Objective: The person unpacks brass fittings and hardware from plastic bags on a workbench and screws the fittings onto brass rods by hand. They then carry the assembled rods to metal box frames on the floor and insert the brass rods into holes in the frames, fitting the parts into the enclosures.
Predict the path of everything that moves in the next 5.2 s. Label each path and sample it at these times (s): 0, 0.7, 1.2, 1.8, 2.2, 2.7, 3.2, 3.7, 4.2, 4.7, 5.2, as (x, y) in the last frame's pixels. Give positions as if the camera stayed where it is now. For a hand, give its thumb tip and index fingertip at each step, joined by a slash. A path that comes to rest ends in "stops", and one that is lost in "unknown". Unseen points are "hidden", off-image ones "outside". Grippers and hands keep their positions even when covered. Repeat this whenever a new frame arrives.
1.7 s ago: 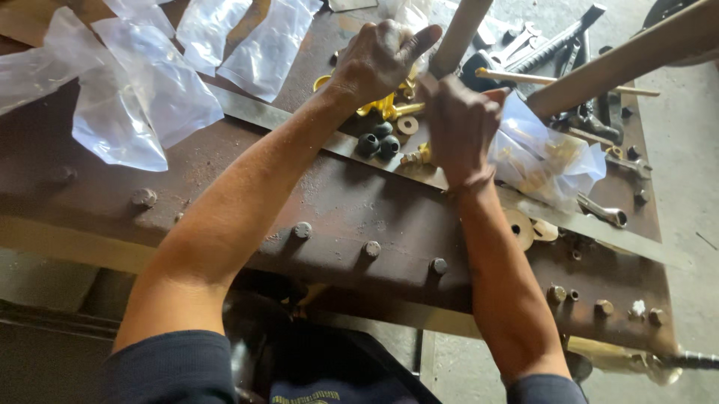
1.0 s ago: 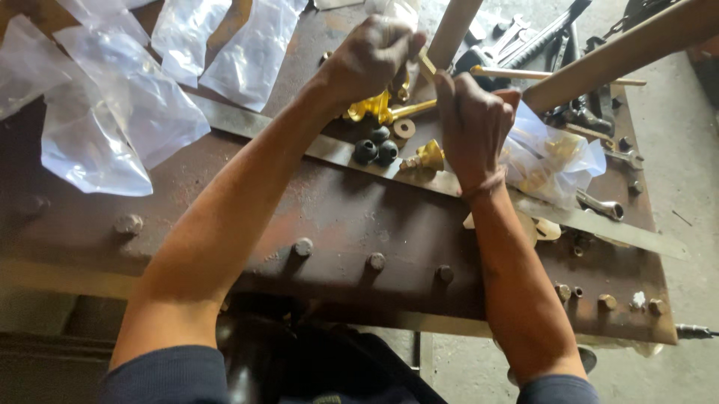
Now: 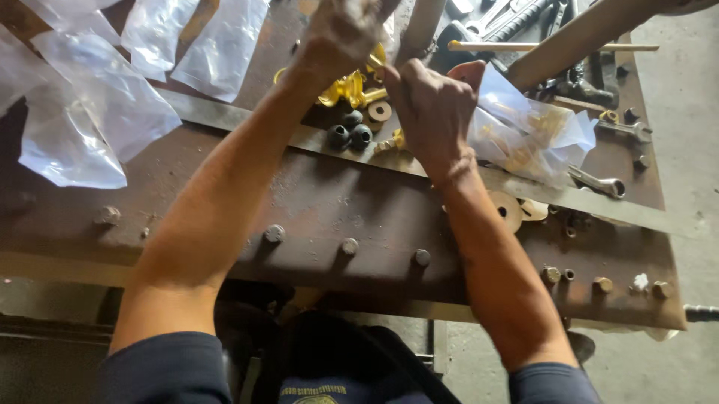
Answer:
brass rod with flat tip: (384, 70) (388, 58) (419, 50) (461, 67) (461, 44) (423, 52) (401, 63) (308, 36) (433, 51) (444, 33) (440, 52)
brass rod with flat tip: (374, 95) (374, 95) (374, 95) (374, 95) (374, 95) (374, 95) (374, 95) (374, 95) (480, 81) (468, 133) (473, 107)
brass bell-shaped cap: hidden hidden hidden (439, 77) (418, 42) (441, 60) (445, 63) (383, 62) hidden hidden hidden
left hand: (395, 13)/(381, 19) (382, 13)/(372, 22) (381, 26)/(364, 24) (448, 97)/(449, 42) (426, 63)/(413, 13) (422, 50)/(431, 29) (384, 69)/(395, 53) (288, 42)/(293, 28) (440, 82)/(446, 50) (436, 42)/(436, 37) (448, 47)/(441, 44)
right hand: (398, 61)/(409, 74) (383, 64)/(409, 89) (429, 51)/(440, 88) (497, 39)/(471, 49) (431, 45)/(413, 42) (466, 41)/(439, 40) (465, 55)/(451, 51) (403, 33)/(420, 29) (463, 102)/(479, 101) (470, 149)/(485, 137) (475, 125)/(488, 117)

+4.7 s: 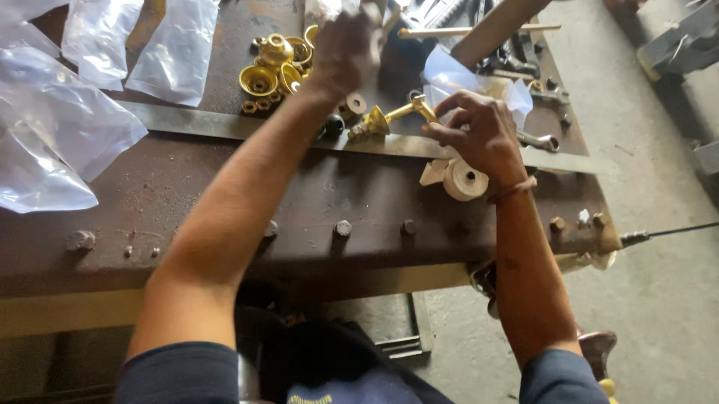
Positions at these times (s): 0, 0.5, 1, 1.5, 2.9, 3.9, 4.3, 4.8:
brass rod with flat tip: (388, 25) (390, 41) (388, 68) (375, 66) stops
brass rod with flat tip: (395, 114) (395, 114) (394, 113) (421, 91) (418, 59) (403, 101) (388, 108) (366, 117)
brass rod with flat tip: (427, 112) (429, 87) (409, 84) stops
brass bell-shaped cap: (375, 122) (375, 122) (378, 117) (396, 85) (413, 69) (396, 115) (393, 124) (390, 124)
round brass washer: (535, 86) (535, 86) (535, 86) (535, 86) (535, 86) hidden hidden (587, 41)
left hand: (381, 34)/(381, 30) (396, 37)/(388, 35) (386, 54)/(377, 53) (386, 81)/(387, 71) (401, 15)/(376, 44) (390, 48)/(356, 69) (360, 69)/(335, 80) (344, 98)/(349, 87)
right hand: (429, 128)/(440, 115) (430, 105)/(440, 97) (400, 120)/(392, 106) (397, 99)/(405, 91) (390, 92)/(400, 99) (512, 55)/(532, 59) (510, 88)/(523, 82) (564, 50)/(582, 40)

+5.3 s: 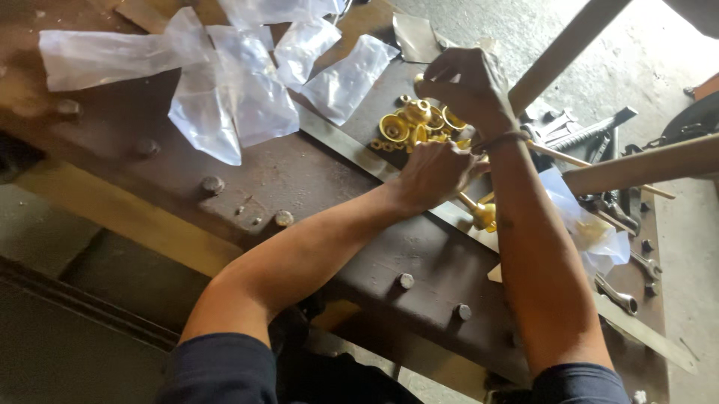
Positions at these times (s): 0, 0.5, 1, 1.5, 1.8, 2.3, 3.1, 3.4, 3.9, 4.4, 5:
brass rod with flat tip: (467, 202) (479, 193) (488, 179) (482, 171) (473, 189) (477, 186) (464, 186) (493, 169) (490, 183) (499, 171) (550, 194)
brass bell-shaped cap: (484, 217) hidden hidden hidden hidden hidden hidden hidden hidden (520, 184) (506, 181)
round brass washer: (420, 81) (378, 102) stops
left hand: (489, 168)/(463, 171) (518, 157)/(486, 162) (519, 141)/(483, 155) (496, 142)/(467, 157) (504, 147)/(475, 155) (499, 138)/(470, 150) (504, 139)/(471, 156) (504, 142)/(471, 150) (478, 167)/(495, 165) (486, 169)/(488, 163) (502, 201)/(519, 162)
right hand: (424, 90)/(436, 79) (485, 200)/(480, 191) (490, 184)/(489, 203) (477, 185)/(487, 206) (472, 189)/(485, 208) (470, 187)/(481, 205) (472, 190)/(481, 211) (484, 185)/(494, 204) (488, 183)/(488, 200) (547, 181)/(536, 170) (623, 200)/(616, 203)

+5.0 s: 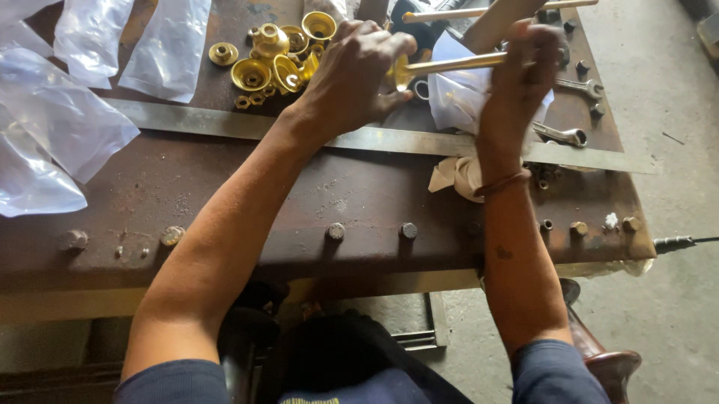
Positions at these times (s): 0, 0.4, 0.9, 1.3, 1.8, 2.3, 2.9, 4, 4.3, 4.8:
brass rod with flat tip: (385, 27) (399, 27) (410, 28) (417, 28) (393, 40) (557, 262) outside outside outside outside
brass rod with flat tip: (455, 64) (493, 72) (492, 74) (485, 75) (485, 82) (547, 309) outside outside outside outside
brass rod with flat tip: (409, 75) (409, 75) (409, 75) (416, 81) hidden hidden outside outside outside outside
brass bell-shaped cap: (401, 73) (413, 106) (413, 106) (413, 106) (413, 106) hidden hidden hidden hidden hidden
left hand: (413, 95)/(409, 44) (412, 50)/(407, 43) (407, 58)/(405, 52) (403, 57)/(404, 36) (383, 58)/(371, 21) unknown
right hand: (527, 32)/(525, 39) (562, 37)/(539, 64) (545, 33)/(533, 53) (537, 35)/(527, 57) (504, 63)/(522, 59) (396, 381)/(392, 368) outside outside outside outside

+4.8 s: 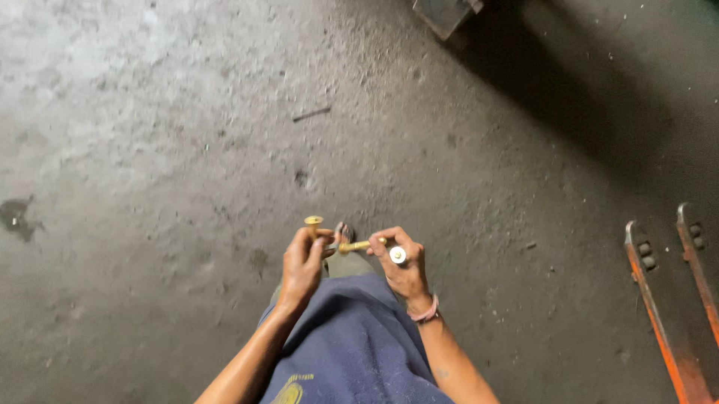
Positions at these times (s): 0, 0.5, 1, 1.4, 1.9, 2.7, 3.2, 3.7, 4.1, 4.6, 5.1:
brass rod with flat tip: (315, 230) outside outside outside outside outside outside outside hidden hidden hidden
brass rod with flat tip: (397, 255) outside outside outside outside outside outside outside outside outside outside
brass rod with flat tip: (359, 245) outside outside outside outside outside outside outside hidden hidden hidden
left hand: (323, 238)/(328, 238) outside outside outside outside outside outside outside outside outside outside
right hand: (372, 242)/(374, 241) outside outside outside outside outside outside outside outside outside outside

